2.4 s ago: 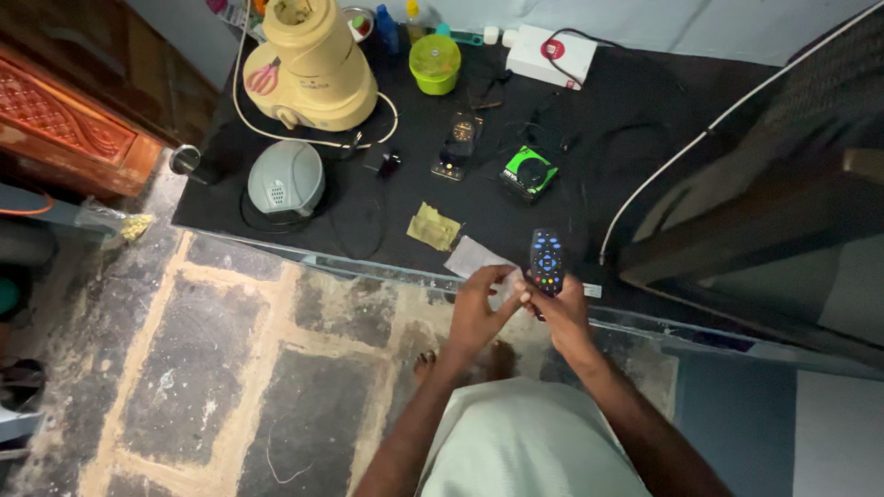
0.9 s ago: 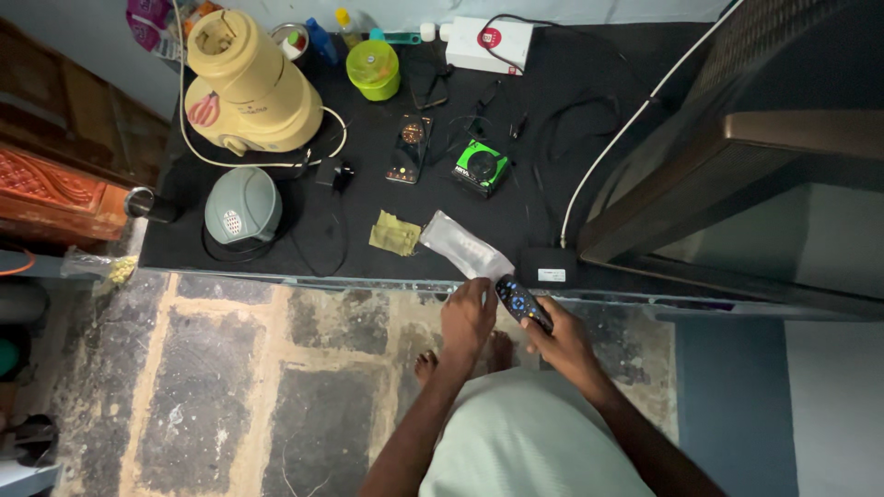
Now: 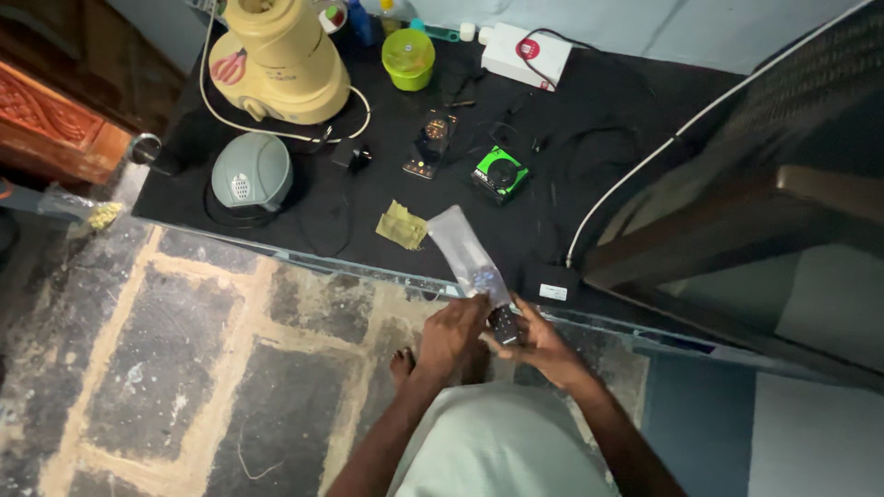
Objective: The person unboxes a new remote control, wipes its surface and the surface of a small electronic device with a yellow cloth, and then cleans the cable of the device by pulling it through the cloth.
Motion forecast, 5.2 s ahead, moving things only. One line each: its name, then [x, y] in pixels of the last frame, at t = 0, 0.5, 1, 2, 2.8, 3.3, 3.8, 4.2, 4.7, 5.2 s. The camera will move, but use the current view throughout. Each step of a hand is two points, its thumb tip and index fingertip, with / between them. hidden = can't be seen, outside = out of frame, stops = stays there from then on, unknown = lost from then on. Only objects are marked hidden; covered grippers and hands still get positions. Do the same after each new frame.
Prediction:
black remote control: [496, 308] [462, 298] [404, 295] [307, 312] [301, 310] [291, 319] [255, 329] [257, 339] [250, 329] [238, 323]
clear plastic sleeve: [468, 257] [456, 296] [405, 305] [326, 327] [313, 320] [277, 335] [245, 338] [254, 343] [246, 339] [233, 340]
left hand: [480, 323]/[485, 298] [468, 361]/[474, 341] [343, 311]/[337, 284] [310, 317]/[319, 284] [294, 320]/[306, 285] [283, 331]/[322, 307] [247, 378]/[285, 317] [229, 387]/[296, 336] [224, 363]/[289, 316] [213, 353]/[273, 301]
right hand: [503, 353]/[508, 294] [486, 336]/[488, 316] [428, 333]/[433, 313] [355, 363]/[364, 346] [342, 351]/[349, 332] [279, 393]/[264, 380] [244, 401]/[242, 396] [251, 391]/[254, 391] [244, 403]/[247, 404] [242, 412]/[220, 407]

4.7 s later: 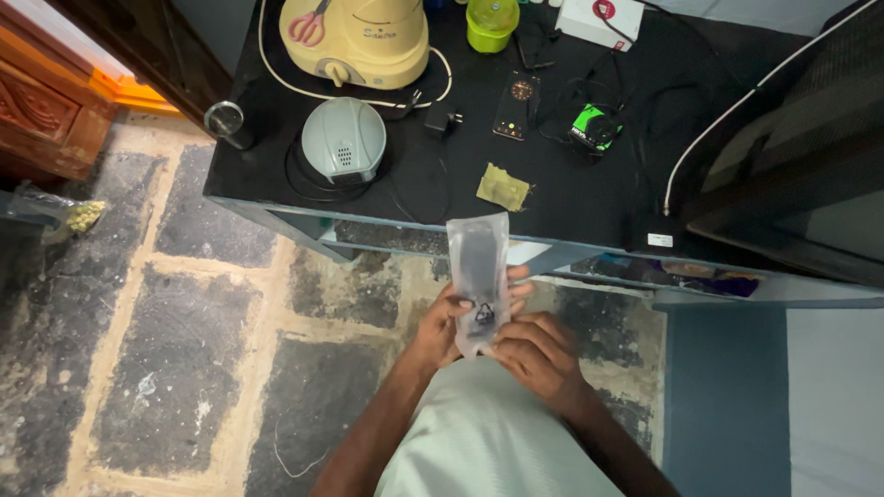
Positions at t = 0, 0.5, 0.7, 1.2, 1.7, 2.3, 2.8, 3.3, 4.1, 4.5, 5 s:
black remote control: [478, 273] [470, 267] [476, 275] [489, 281] [493, 282] [495, 290] [498, 286] [500, 278] [486, 256] [512, 267] [551, 214]
clear plastic sleeve: [478, 283] [470, 284] [476, 286] [489, 285] [493, 287] [497, 291] [499, 286] [501, 278] [483, 256] [510, 268] [550, 214]
left hand: [468, 306]/[506, 261] [459, 295]/[491, 246] [466, 305]/[495, 256] [473, 315]/[508, 277] [483, 333]/[506, 283] [488, 318]/[504, 295] [491, 315]/[497, 303] [488, 303]/[496, 287] [498, 281]/[502, 290] [526, 278]/[528, 278] [561, 211]/[552, 199]
right hand: [485, 348]/[500, 345] [486, 357]/[478, 348] [485, 349]/[488, 339] [488, 327]/[497, 317] [495, 324]/[517, 305] [502, 322]/[503, 309] [522, 309]/[512, 301] [522, 300]/[518, 300] [505, 304]/[515, 277] [545, 292]/[542, 281] [585, 227]/[600, 212]

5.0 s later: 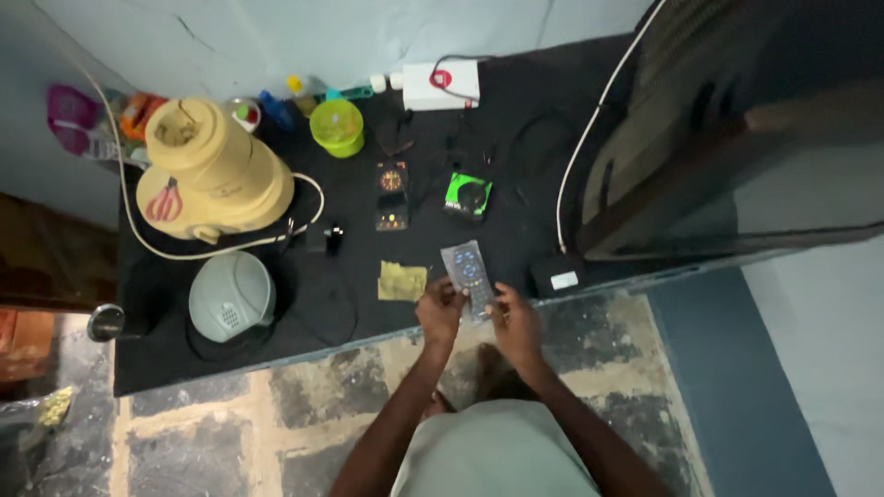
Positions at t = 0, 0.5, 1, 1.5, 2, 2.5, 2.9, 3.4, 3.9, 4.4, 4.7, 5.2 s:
yellow cloth: [402, 282] [402, 282] [402, 282] [402, 282] [383, 296] [389, 292] [426, 293] [493, 290] [514, 249] [509, 225] stops
round black device with cable: [471, 197] [471, 197] [471, 197] [471, 197] [471, 197] [471, 197] [471, 197] [471, 197] [468, 202] [474, 204] [479, 205] [489, 211]
left hand: [465, 290]/[455, 279] [440, 296]/[434, 290] [394, 495]/outside outside outside [256, 332]/[259, 343] [355, 313]/[342, 315] [456, 228]/[443, 198] [474, 217]/[461, 183] [485, 214]/[469, 186] [488, 212]/[471, 185] [487, 218]/[480, 188]
right hand: [487, 306]/[498, 284] [486, 300]/[493, 283] [461, 301]/[462, 280] [398, 293]/[401, 267] [385, 307]/[392, 280] [386, 299]/[400, 291] [421, 288]/[433, 280] [498, 287]/[495, 276] [518, 225]/[508, 231] [510, 201]/[514, 204] [492, 210]/[497, 206] [495, 213]/[498, 209]

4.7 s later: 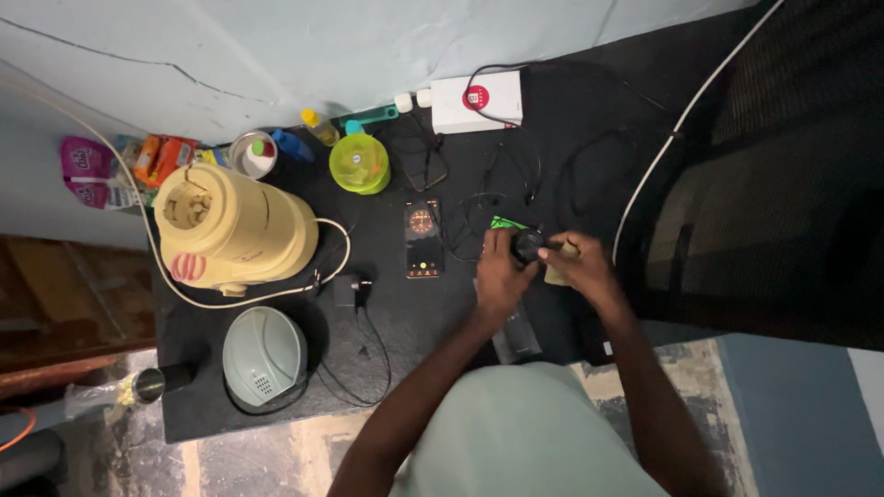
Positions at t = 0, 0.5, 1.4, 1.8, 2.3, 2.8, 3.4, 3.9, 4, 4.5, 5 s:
yellow cloth: [559, 265] [559, 265] [574, 263] [586, 268] [596, 288] [613, 344] [557, 357] [539, 340] [544, 339] [545, 317] [517, 332]
round black device with cable: [526, 246] [538, 255] [557, 235] [579, 234] [587, 251] [598, 310] [525, 346] [492, 342] [491, 342] [505, 340] hidden
left hand: [538, 261]/[517, 232] [538, 276]/[529, 242] [481, 270]/[477, 267] [490, 272]/[478, 250] [483, 280]/[468, 257] [463, 304]/[465, 305] [479, 368]/[498, 332] [467, 360]/[488, 335] [464, 361]/[486, 333] [475, 365]/[498, 328] [487, 360]/[503, 324]
right hand: [542, 253]/[547, 244] [545, 255]/[548, 247] [565, 232]/[567, 224] [587, 234]/[593, 245] [598, 257]/[597, 247] [612, 333]/[602, 304] [529, 367]/[525, 342] [519, 353]/[525, 333] [520, 358]/[527, 334] [543, 357]/[546, 336] [508, 393]/[495, 385]

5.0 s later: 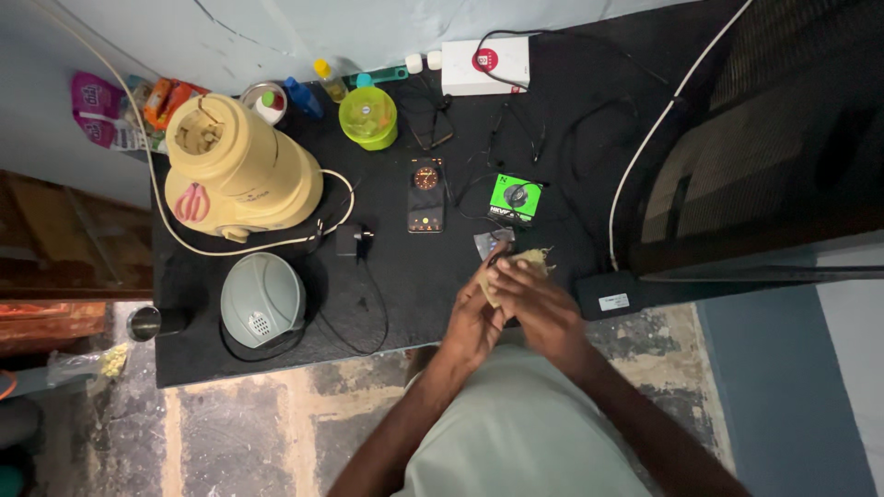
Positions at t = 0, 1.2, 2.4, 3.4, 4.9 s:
yellow cloth: [514, 272] [554, 294] [484, 283] [533, 263] [496, 331]
left hand: [487, 274]/[503, 248] [468, 266]/[495, 250] [461, 274]/[482, 268] [506, 266]/[507, 254] [446, 293]/[517, 292]
right hand: [506, 298]/[494, 288] [542, 299]/[537, 279] [507, 288]/[481, 268] [554, 273]/[541, 249] [508, 342]/[491, 320]

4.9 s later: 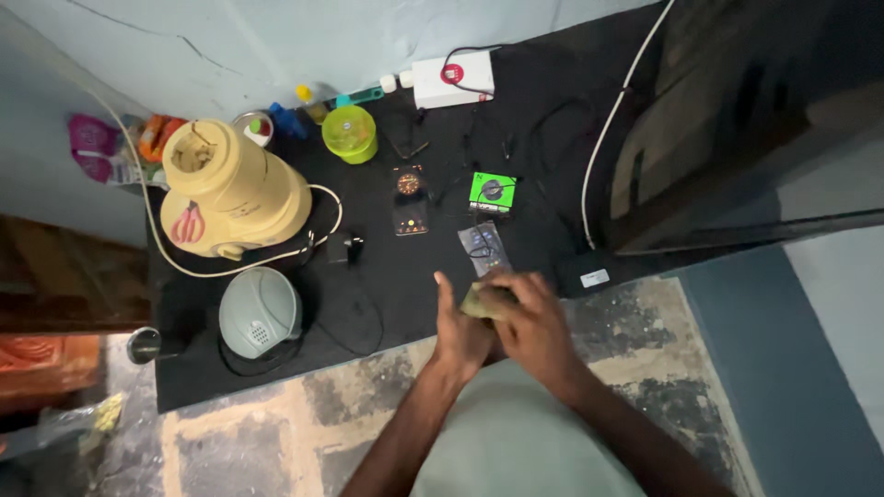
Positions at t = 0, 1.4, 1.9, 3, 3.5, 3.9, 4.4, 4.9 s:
yellow cloth: [485, 300] [517, 333] [525, 338] [519, 348] [518, 344] [518, 341] [517, 336] [520, 302]
round black device with cable: hidden hidden hidden [494, 339] [479, 351] [472, 352] [474, 355] [493, 348]
left hand: [435, 274]/[503, 269] [474, 302]/[488, 302] [471, 299]/[481, 296] [458, 303]/[475, 305] [496, 384]/[437, 297] [483, 372]/[441, 300] [460, 341]/[480, 346] [483, 325]/[491, 344]
right hand: [497, 310]/[479, 288] [525, 335]/[513, 314] [538, 321]/[520, 312] [527, 331]/[505, 319] [523, 332]/[511, 318] [515, 346]/[501, 328] [520, 334]/[503, 323] [524, 304]/[507, 291]

